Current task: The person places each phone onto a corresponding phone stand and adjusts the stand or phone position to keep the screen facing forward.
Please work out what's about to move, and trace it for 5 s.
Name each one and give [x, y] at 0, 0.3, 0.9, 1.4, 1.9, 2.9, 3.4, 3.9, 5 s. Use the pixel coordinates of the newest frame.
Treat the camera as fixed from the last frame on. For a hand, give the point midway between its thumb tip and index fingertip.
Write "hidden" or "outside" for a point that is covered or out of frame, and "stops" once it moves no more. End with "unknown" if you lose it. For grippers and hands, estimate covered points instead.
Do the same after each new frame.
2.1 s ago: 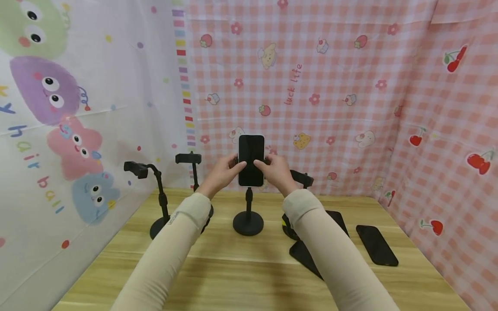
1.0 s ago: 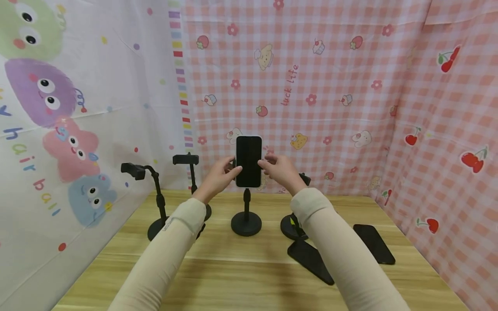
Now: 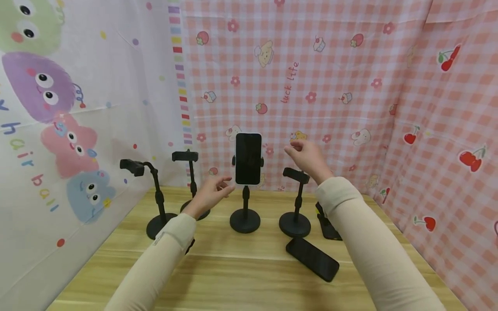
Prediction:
short black phone stand: [298, 201] [298, 201] [298, 201] [298, 201] [297, 201] [287, 198] stops
left hand: [234, 181] [235, 192] [239, 208] [237, 216] [238, 217] stops
right hand: [284, 145] [287, 151] [288, 166] [289, 178] [293, 180] [287, 174] stops

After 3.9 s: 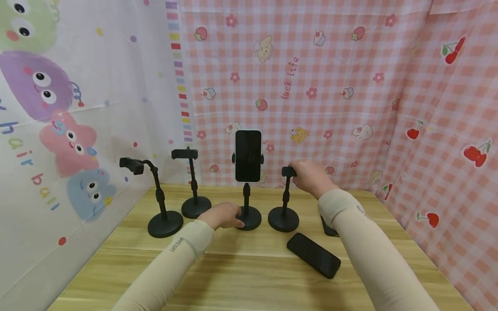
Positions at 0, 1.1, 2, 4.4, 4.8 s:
right hand: [288, 174] [288, 173] [307, 174] [363, 234] unknown

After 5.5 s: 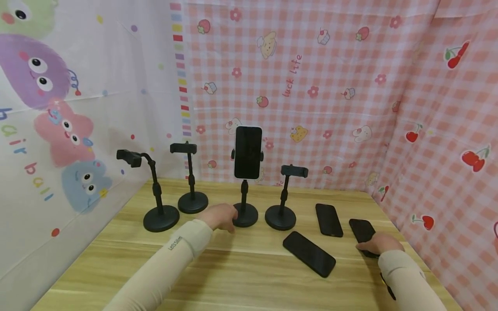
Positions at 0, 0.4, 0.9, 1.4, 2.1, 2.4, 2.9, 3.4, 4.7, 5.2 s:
all-black phone: [366, 238] [366, 238] [366, 238] [366, 239] [366, 237] [365, 236] [361, 226] [354, 208] [332, 185] [331, 180]
left hand: [234, 223] [235, 224] [236, 223] [236, 224] [241, 221] [243, 220] [252, 210] [261, 202] [280, 183] [283, 173]
right hand: [359, 241] [359, 241] [359, 242] [360, 242] [360, 239] [360, 238] [355, 231] [344, 220] [320, 194] [320, 189]

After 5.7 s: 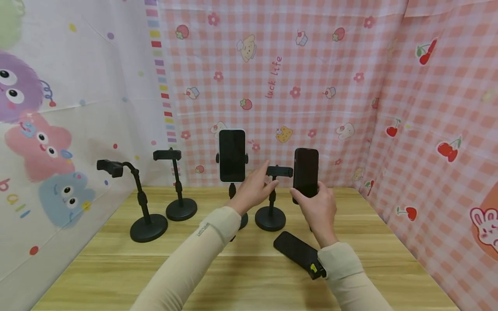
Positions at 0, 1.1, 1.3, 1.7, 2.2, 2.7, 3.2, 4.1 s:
all-black phone: [306, 175] [288, 171] stops
left hand: [272, 169] [274, 168] [274, 169] [275, 173] [274, 175] [272, 177] stops
right hand: [299, 184] [281, 182] stops

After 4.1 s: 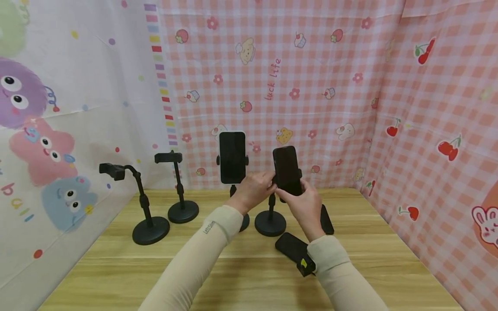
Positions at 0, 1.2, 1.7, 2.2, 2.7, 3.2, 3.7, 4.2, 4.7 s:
all-black phone: [288, 172] [284, 169] [283, 169] [279, 170] [279, 170] stops
left hand: [271, 180] [271, 174] [275, 173] [270, 172] [269, 169] [267, 169] stops
right hand: [281, 185] [281, 179] [280, 179] [284, 171] [285, 167] [284, 168] [281, 168] stops

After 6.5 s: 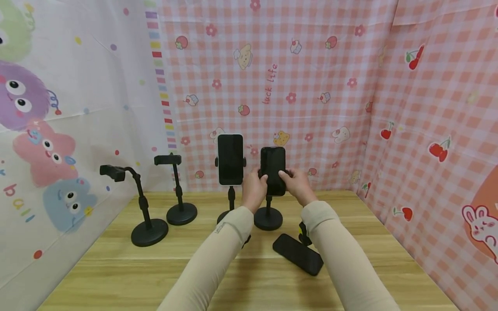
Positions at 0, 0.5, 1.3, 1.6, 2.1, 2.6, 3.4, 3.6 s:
left hand: [263, 169] [263, 170] [263, 174] [263, 178] [260, 182] [260, 187] [259, 197] [260, 201]
right hand: [277, 170] [277, 170] [278, 171] [277, 175] [277, 180] [277, 181] [275, 193] [274, 197]

